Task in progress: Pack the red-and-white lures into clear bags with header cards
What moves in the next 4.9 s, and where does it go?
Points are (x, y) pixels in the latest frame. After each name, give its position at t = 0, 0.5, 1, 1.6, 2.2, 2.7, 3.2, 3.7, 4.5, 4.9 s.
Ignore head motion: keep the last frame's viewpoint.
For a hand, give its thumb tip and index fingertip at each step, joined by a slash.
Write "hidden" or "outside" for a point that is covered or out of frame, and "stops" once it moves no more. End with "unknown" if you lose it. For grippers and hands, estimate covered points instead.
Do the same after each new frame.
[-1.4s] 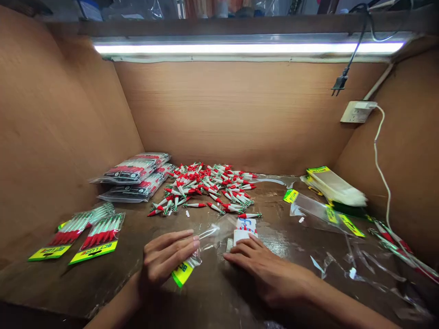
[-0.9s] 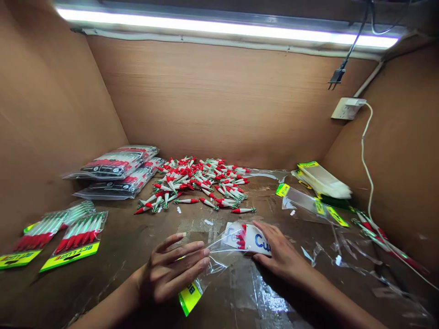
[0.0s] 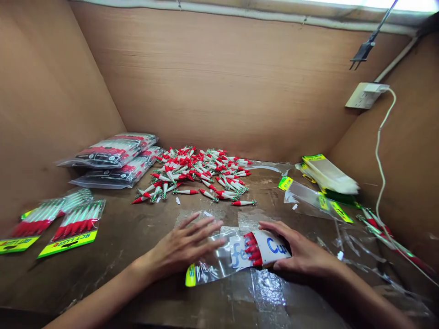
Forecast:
clear bag with yellow header card: (215, 260) (210, 257) (213, 254) (213, 253) (217, 242) (214, 238) (221, 231) (222, 236) (227, 248) (242, 228)
folded white card with blue lettering: (262, 249) (256, 245) (258, 246) (251, 247) (252, 243) (255, 239) (248, 218) (207, 190) (297, 210) (297, 210)
bunch of red-and-white lures: (253, 249) (248, 245) (249, 247) (239, 249) (236, 243) (238, 243) (232, 240) (221, 236) (225, 237) (241, 220)
left hand: (206, 251)/(223, 240) (229, 224)/(231, 210) (244, 226)/(238, 230) (251, 228)/(248, 232) (244, 268)/(250, 220) (247, 267)/(253, 216) (255, 241)/(251, 209) (227, 222)/(231, 207) (218, 205)/(233, 181) (238, 205)/(243, 198)
right hand: (277, 270)/(261, 225) (270, 265)/(259, 222) (271, 265)/(260, 220) (261, 267)/(254, 221) (259, 266)/(251, 239) (259, 258)/(251, 227) (239, 229)/(237, 189) (186, 189)/(193, 186) (244, 231)/(237, 224) (245, 220)/(243, 223)

